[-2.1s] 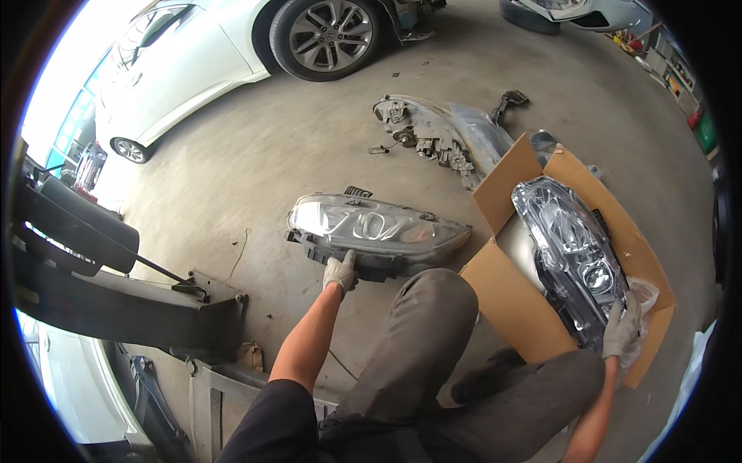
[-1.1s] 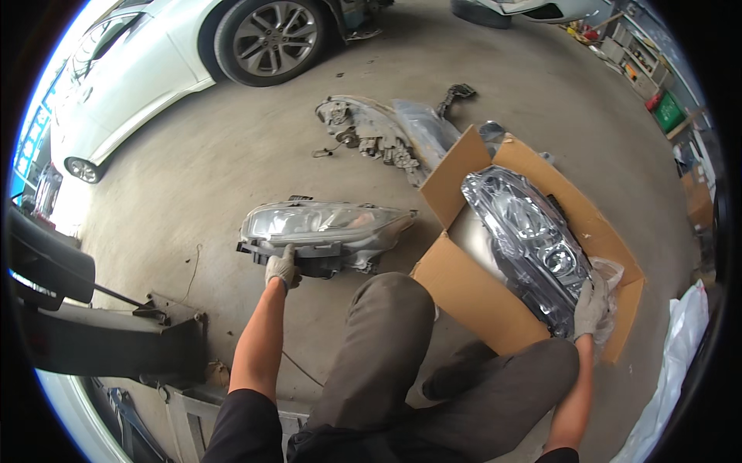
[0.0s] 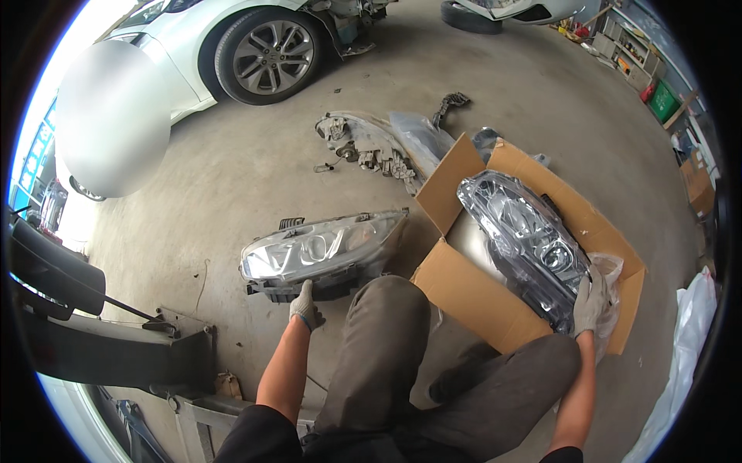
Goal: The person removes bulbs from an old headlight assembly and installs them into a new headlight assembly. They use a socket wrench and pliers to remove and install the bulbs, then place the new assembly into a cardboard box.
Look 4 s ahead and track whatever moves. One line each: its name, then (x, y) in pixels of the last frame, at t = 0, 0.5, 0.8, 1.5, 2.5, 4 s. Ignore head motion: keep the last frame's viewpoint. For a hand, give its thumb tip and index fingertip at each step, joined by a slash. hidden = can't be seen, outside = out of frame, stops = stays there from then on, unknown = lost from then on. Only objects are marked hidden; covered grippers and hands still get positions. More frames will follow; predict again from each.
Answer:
old dusty gray headlight assembly: (321, 255) (314, 271) (313, 267) (359, 263) (359, 263) (321, 265)
new black headlight assembly: (527, 243) (515, 241) (521, 240) (517, 253) (551, 259) (537, 258)
left hand: (311, 283)/(311, 297) (311, 300)/(317, 297) (301, 300)/(310, 303) (313, 216)/(318, 217) (465, 195)/(475, 189) (285, 244)/(282, 243)
right hand: (588, 278)/(594, 267) (579, 274)/(585, 263) (580, 272)/(588, 261) (607, 275)/(599, 272) (639, 329)/(629, 319) (620, 346)/(620, 331)

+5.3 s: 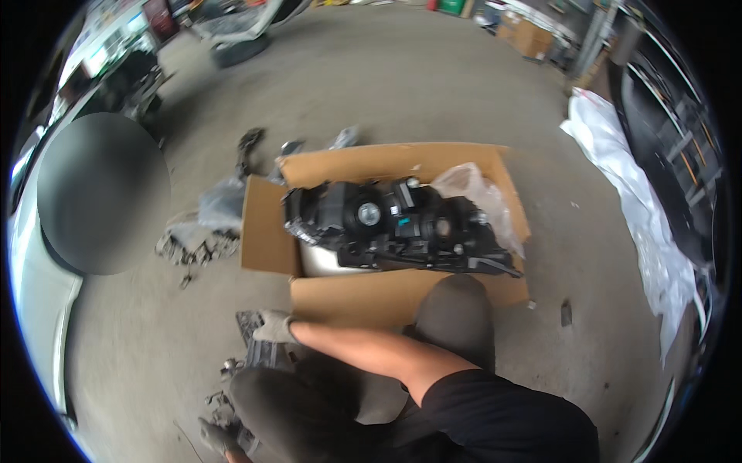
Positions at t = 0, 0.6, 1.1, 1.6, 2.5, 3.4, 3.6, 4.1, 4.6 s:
old dusty gray headlight assembly: (246, 376) (205, 318) (303, 324) (310, 312) (313, 320) stops
gray bulb socket: hidden (497, 223) (497, 223) (497, 223) (480, 219) (476, 217) (480, 217) (500, 217) (490, 216)
left hand: (196, 418)/(213, 423) (97, 385)/(124, 395) (163, 360)/(193, 379) (185, 318)/(206, 344) (262, 323)/(254, 304) stops
right hand: (256, 331)/(257, 319) (324, 328)/(310, 288) (442, 386)/(446, 368) (428, 366)/(423, 345) (476, 221)/(485, 228) (478, 220)/(479, 216) (481, 222)/(482, 215) (502, 219)/(507, 217) (492, 212)/(498, 218)

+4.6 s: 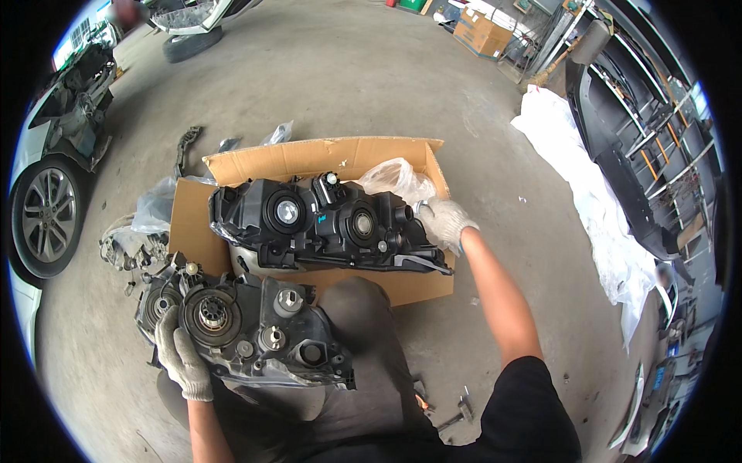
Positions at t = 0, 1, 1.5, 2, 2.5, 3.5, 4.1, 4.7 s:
old dusty gray headlight assembly: (239, 324) (240, 328) (237, 325) (237, 325) (236, 331) (226, 331) (216, 336) (218, 332)
amber bulb in white socket: (274, 337) (274, 337) (274, 337) (274, 337) (274, 337) (275, 338) (287, 334) (288, 322)
left hand: (179, 329)/(174, 311) (176, 332)/(172, 313) (179, 330)/(173, 313) (179, 331)/(173, 313) (187, 329)/(179, 310) (187, 330)/(179, 311) (195, 324)/(182, 308) (191, 325)/(179, 307)
right hand: (422, 206)/(430, 212) (407, 212)/(413, 216) (406, 201)/(408, 216) (403, 184)/(402, 199) (331, 234)/(346, 230) (272, 342)/(305, 329) (281, 337)/(315, 331) (302, 322)/(323, 319)

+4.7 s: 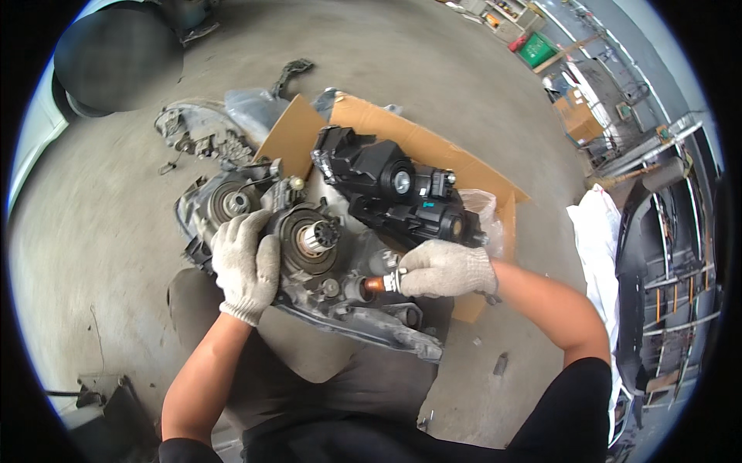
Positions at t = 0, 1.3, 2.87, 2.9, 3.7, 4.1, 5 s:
old dusty gray headlight assembly: (308, 260) (301, 229) (350, 261) (353, 262) (351, 286) stops
new black headlight assembly: (400, 193) (400, 193) (400, 193) (400, 193) (400, 193) (405, 211) (428, 217)
amber bulb in white socket: (386, 282) (422, 274) (494, 245) (491, 250) (477, 258) (484, 258) (403, 219)
left hand: (271, 239)/(265, 215) (420, 259)/(407, 239) (410, 355)/(399, 295) (410, 367)/(399, 301) (438, 247)/(425, 232) (424, 232)/(421, 214) (409, 240)/(403, 233)
right hand: (399, 288)/(414, 293) (412, 298)/(423, 286) (496, 252)/(490, 252) (495, 256)/(492, 260) (482, 261)/(480, 267) (489, 262)/(486, 270) (490, 260)/(487, 253)

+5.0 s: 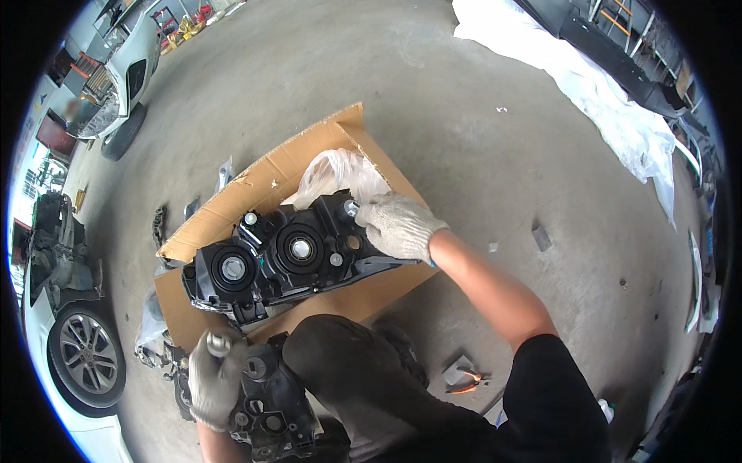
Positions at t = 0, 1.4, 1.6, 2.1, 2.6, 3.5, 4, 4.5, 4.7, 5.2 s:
amber bulb in white socket: (218, 344) (195, 377) (165, 374) (172, 379) (176, 383) (178, 381) (163, 377) (192, 382) (194, 380) (217, 326)
blue-handled screwdriver: hidden hidden hidden hidden (498, 413) (498, 413) (497, 416) (497, 353) (487, 271) (368, 241)
left hand: (241, 347)/(237, 342) (169, 370)/(208, 353) (132, 378)/(166, 339) (124, 362)/(149, 346) (178, 377)/(181, 362) (201, 385)/(168, 366) (194, 375)/(170, 362) (233, 387)/(188, 364) (231, 392)/(183, 366) (210, 365)/(199, 344)
right hand: (370, 225)/(364, 219) (286, 311)/(261, 289) (208, 399)/(175, 373) (313, 431)/(275, 414) (364, 230)/(360, 220) (526, 348)/(529, 348) (502, 418)/(503, 424) (509, 372)/(512, 372) (482, 283)/(483, 269) (379, 240)/(373, 237)

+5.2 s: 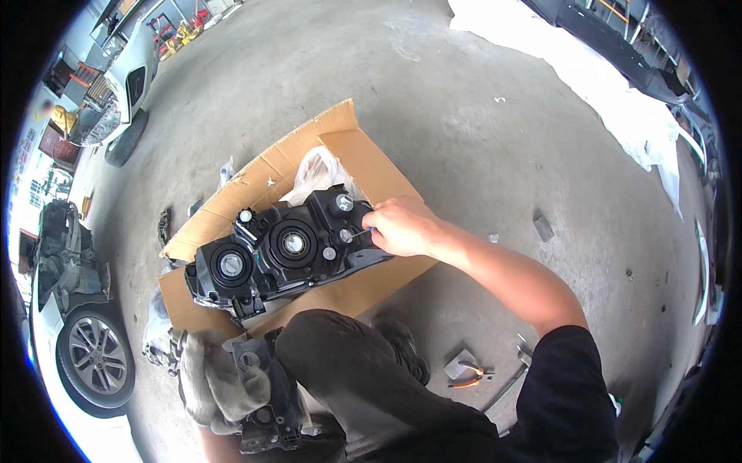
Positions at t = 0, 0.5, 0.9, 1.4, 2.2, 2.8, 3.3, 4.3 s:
amber bulb in white socket: (219, 316) (251, 257) (253, 259) (256, 260) (259, 261) (265, 260) (269, 258) (257, 281)
blue-handled screwdriver: (364, 231) (365, 227) (365, 239) (368, 236) (360, 240) (359, 234) (377, 195) (409, 278)
small round silver cap: (345, 236) (345, 236) (350, 233) (351, 231) (350, 232) (352, 229) (375, 186) (401, 265)
left hand: (210, 354)/(201, 334) (269, 262)/(268, 255) (273, 266)/(267, 255) (275, 268)/(268, 254) (278, 269)/(269, 255) (282, 268)/(272, 253) (285, 267)/(274, 249) (272, 289)/(273, 283)
right hand: (378, 231)/(373, 228) (384, 239)/(378, 236) (387, 255)/(385, 250) (385, 256)/(388, 253) (376, 263)/(378, 258) (388, 246)/(390, 242) (423, 197)/(421, 194) (415, 274)/(421, 275)

